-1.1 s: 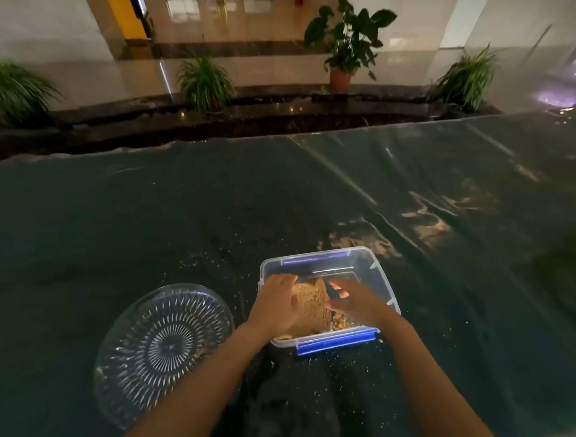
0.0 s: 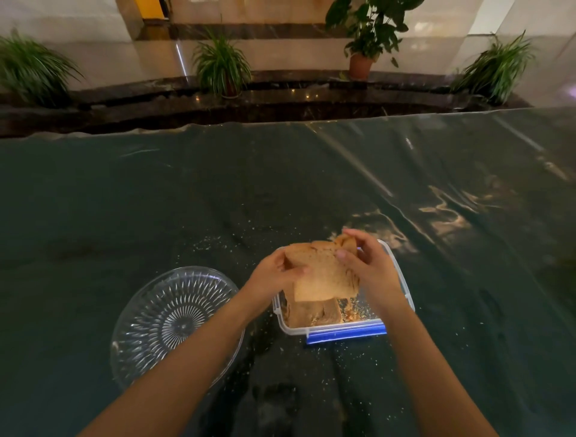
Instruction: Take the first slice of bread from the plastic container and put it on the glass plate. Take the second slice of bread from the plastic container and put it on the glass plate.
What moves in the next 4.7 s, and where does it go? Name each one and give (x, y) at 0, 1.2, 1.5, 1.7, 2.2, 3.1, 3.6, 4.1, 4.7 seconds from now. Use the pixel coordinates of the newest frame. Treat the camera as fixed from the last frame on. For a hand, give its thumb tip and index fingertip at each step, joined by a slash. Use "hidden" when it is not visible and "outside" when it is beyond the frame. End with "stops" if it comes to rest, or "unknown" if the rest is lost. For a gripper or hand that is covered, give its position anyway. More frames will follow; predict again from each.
slice of brown bread: (322, 271) (178, 308) (175, 310) (176, 311) (170, 301) stops
slice of brown bread: (312, 310) (312, 310) (312, 310) (312, 310) (312, 310) (325, 290) (298, 267) (177, 316) (170, 317)
left hand: (311, 270)/(308, 249) (152, 315)/(148, 294) (152, 319)/(141, 294) (154, 306)/(149, 274) (284, 266)/(286, 252) (299, 274)/(301, 280) (275, 256)/(283, 252) (159, 315)/(145, 295) (149, 319)/(153, 314)
right hand: (337, 249)/(340, 232) (195, 304)/(200, 288) (195, 307)/(201, 282) (191, 303)/(200, 285) (315, 259)/(314, 259) (326, 269)/(329, 269) (303, 241)/(305, 235) (196, 299)/(198, 291) (190, 302)/(207, 280)

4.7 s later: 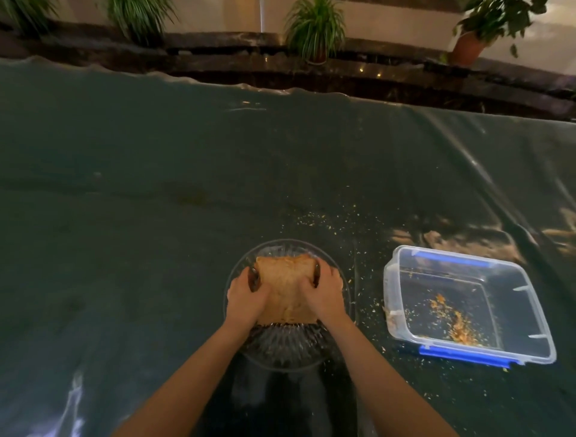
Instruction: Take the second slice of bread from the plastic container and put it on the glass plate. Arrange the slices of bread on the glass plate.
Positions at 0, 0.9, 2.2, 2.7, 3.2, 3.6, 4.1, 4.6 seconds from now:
slice of brown bread: (286, 289) (285, 274) (290, 307) (292, 323) (293, 325) (294, 330) stops
left hand: (267, 285)/(267, 281) (272, 281)/(259, 258) (273, 306)/(254, 282) (273, 322)/(262, 297) (273, 321)/(262, 297) (274, 317)/(256, 289) (274, 310)/(265, 277) (275, 319)/(257, 282)
right hand: (302, 278)/(315, 259) (296, 270)/(308, 254) (305, 297)/(317, 278) (315, 315)/(320, 296) (307, 316)/(313, 300) (304, 313)/(320, 288) (301, 311)/(320, 284) (303, 312)/(323, 283)

